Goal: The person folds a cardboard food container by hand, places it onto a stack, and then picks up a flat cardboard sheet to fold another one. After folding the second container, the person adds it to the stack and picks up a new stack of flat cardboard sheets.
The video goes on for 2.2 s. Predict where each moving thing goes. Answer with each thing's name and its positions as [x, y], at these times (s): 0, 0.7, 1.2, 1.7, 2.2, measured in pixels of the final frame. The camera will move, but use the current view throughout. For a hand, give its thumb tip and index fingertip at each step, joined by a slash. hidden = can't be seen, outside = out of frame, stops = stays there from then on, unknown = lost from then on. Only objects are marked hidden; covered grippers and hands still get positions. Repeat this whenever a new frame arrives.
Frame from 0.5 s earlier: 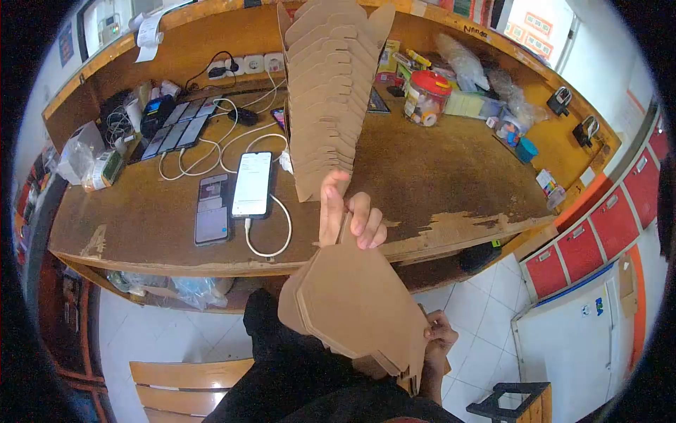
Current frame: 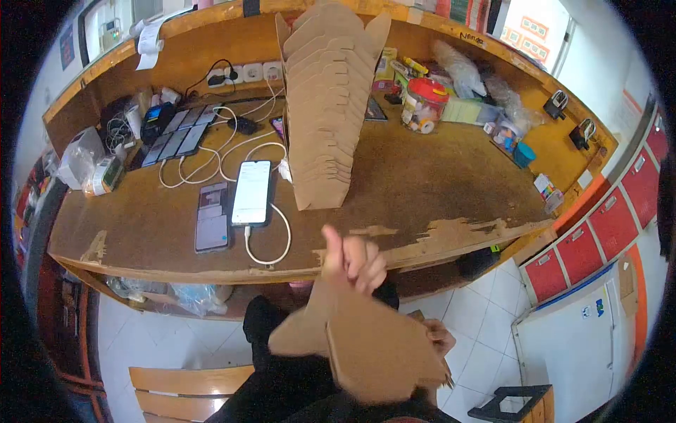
stack of flat cardboard sheets: [364, 341] [354, 344] [444, 222] [412, 216] hidden
single flat cardboard sheet: hidden hidden hidden [464, 239] [433, 261]
left hand: [327, 227]/[355, 267] [308, 249]/[322, 295] [356, 250]/[364, 247] [380, 270]/[382, 258] [379, 283]/[378, 261]
right hand: [422, 330]/[427, 331] [402, 341]/[399, 335] [454, 269]/[458, 258] [487, 285]/[494, 278] [512, 327]/[524, 304]

